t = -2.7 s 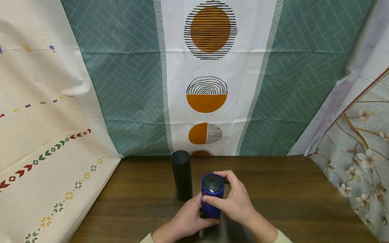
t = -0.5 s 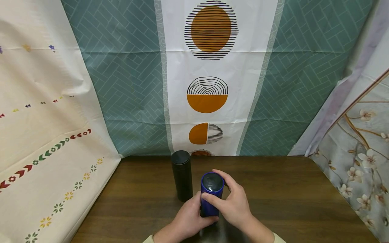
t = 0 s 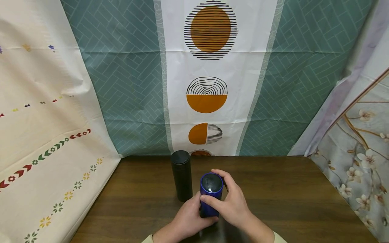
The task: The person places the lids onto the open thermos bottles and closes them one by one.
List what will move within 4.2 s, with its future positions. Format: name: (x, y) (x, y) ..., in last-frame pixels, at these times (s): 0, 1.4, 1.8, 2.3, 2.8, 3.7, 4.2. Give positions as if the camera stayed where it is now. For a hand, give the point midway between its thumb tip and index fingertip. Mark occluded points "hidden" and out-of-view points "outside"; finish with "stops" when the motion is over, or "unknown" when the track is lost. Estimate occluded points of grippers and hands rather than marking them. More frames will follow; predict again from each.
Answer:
blue thermos bottle: (209, 210) (211, 213) (210, 212) (210, 210) (209, 210) (209, 211) (211, 218)
left hand: (214, 205) (214, 213) (215, 210) (215, 207) (214, 204) (214, 207) (215, 218)
right hand: (206, 183) (206, 190) (206, 188) (205, 186) (204, 184) (206, 184) (206, 192)

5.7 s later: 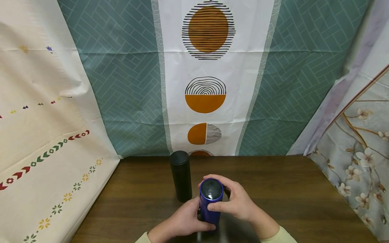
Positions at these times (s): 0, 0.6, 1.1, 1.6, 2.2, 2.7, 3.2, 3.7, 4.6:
left hand: (213, 214) (214, 209) (214, 207) stops

